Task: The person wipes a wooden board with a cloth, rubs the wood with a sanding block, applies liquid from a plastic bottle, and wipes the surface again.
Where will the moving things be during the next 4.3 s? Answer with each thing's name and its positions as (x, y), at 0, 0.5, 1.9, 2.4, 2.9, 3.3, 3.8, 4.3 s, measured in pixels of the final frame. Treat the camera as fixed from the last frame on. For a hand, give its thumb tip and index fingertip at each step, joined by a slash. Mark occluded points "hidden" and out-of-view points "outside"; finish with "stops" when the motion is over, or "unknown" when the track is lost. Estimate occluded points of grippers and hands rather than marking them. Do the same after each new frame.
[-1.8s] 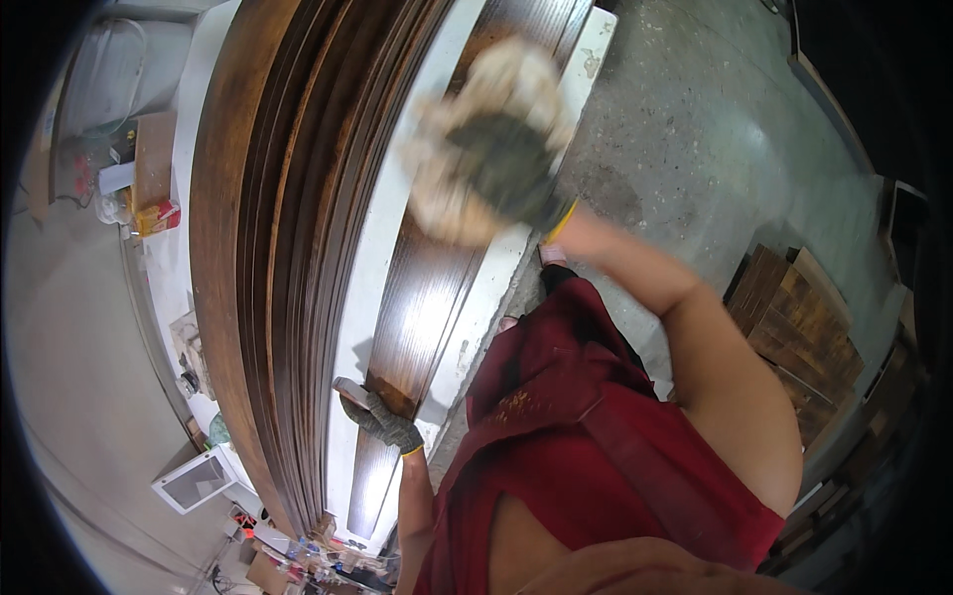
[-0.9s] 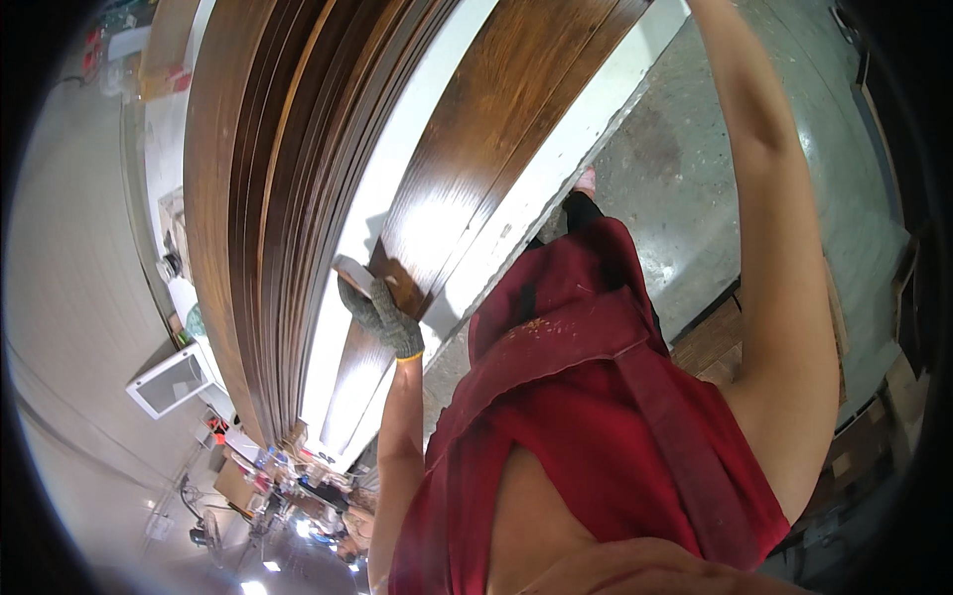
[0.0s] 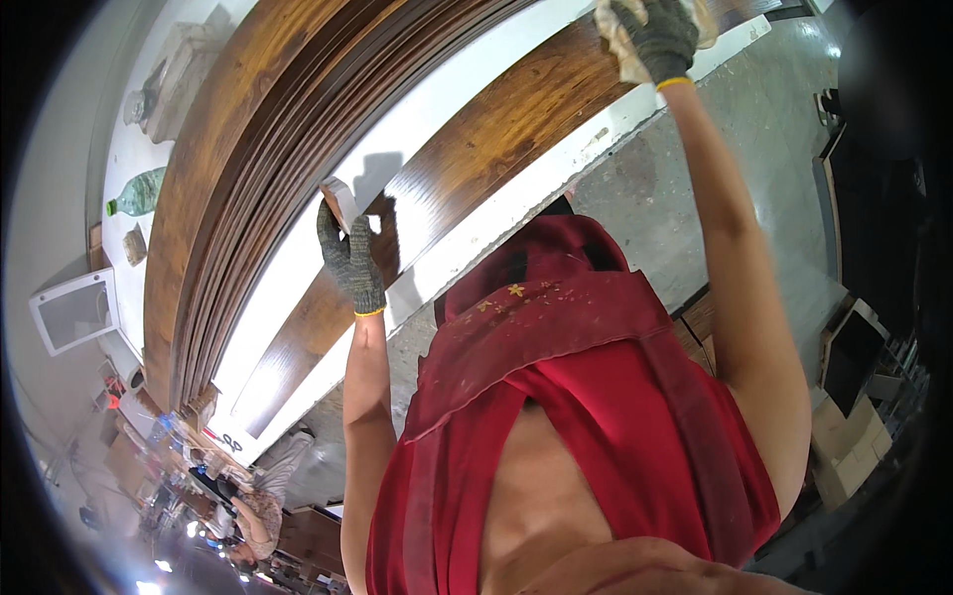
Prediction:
stained cream cloth: (640, 33) (430, 194) (520, 228) (513, 226) (507, 245) (469, 245) (437, 304) (335, 155)
small sanding block: (340, 204) (324, 208) (540, 174) (541, 182) (518, 195) (460, 195) (421, 232) (297, 11)
long brown wooden board: (439, 181) (439, 181) (447, 120) (465, 134) (407, 118) (424, 112) (421, 84) outside
left hand: (362, 219)/(326, 202) (341, 222)/(317, 205) (443, 222)/(403, 153) (435, 234)/(417, 180) (377, 206)/(360, 180) (374, 200)/(364, 186) (328, 215)/(331, 201) (214, 72)/(228, 46)
right hand: (615, 13)/outside (457, 214)/(423, 187) (539, 200)/(536, 172) (541, 203)/(534, 182) (526, 220)/(511, 196) (479, 223)/(458, 202) (446, 270)/(421, 230) (313, 2)/(286, 34)

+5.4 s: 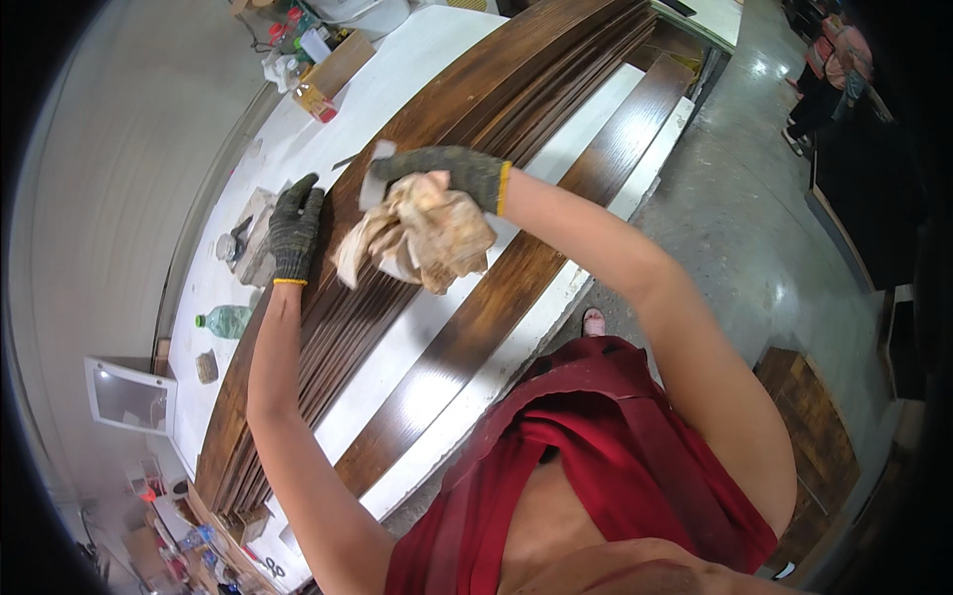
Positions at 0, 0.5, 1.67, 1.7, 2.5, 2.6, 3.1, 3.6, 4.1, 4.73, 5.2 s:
stained cream cloth: (417, 234) (577, 289) (533, 278) (528, 280) (334, 472) (337, 457) (381, 410) (374, 416) (430, 348) (412, 366) (410, 392)
small sanding block: (377, 173) (581, 233) (549, 185) (544, 186) (552, 186) (517, 212) (451, 331) (576, 149) (587, 153) (337, 440) (360, 487)
long brown wooden board: (357, 186) (358, 225) stops
left hand: (318, 194)/(312, 180) (343, 216)/(308, 166) (525, 287)/(514, 269) (521, 289)/(507, 272) (330, 485)/(323, 484) (351, 466)/(329, 464) (381, 418)/(374, 421) (370, 431)/(364, 436) (435, 347)/(427, 348) (424, 371)/(407, 365) (408, 389)/(396, 382)
right hand: (393, 174)/(382, 179) (593, 233)/(562, 244) (542, 205)/(547, 188) (536, 205)/(543, 191) (540, 199)/(546, 184) (513, 235)/(514, 216) (456, 350)/(446, 323) (572, 165)/(574, 146) (583, 157)/(582, 145) (351, 447)/(322, 433) (365, 487)/(348, 477)

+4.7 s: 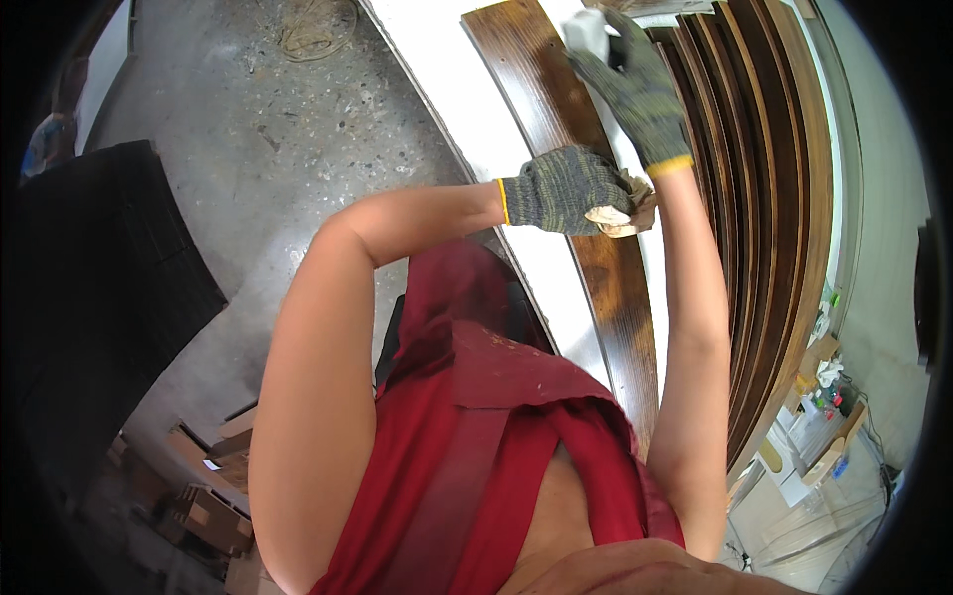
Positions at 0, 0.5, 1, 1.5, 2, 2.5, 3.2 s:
stained cream cloth: (625, 213) (605, 201) (609, 206) (568, 245) (563, 244) (536, 285) (508, 314)
small sanding block: (587, 34) (453, 9) (465, 10) outside outside (602, 143) (641, 292)
left hand: (610, 224)/(630, 206) (617, 209)/(629, 190) (617, 209)/(624, 189) (575, 251)/(582, 231) (564, 248)/(570, 232) (517, 287)/(538, 266) (489, 319)/(514, 307)
right hand: (570, 53)/(603, 16) (452, 19)/outside (461, 14)/outside outside outside (581, 148)/(615, 129) (626, 290)/(647, 293)

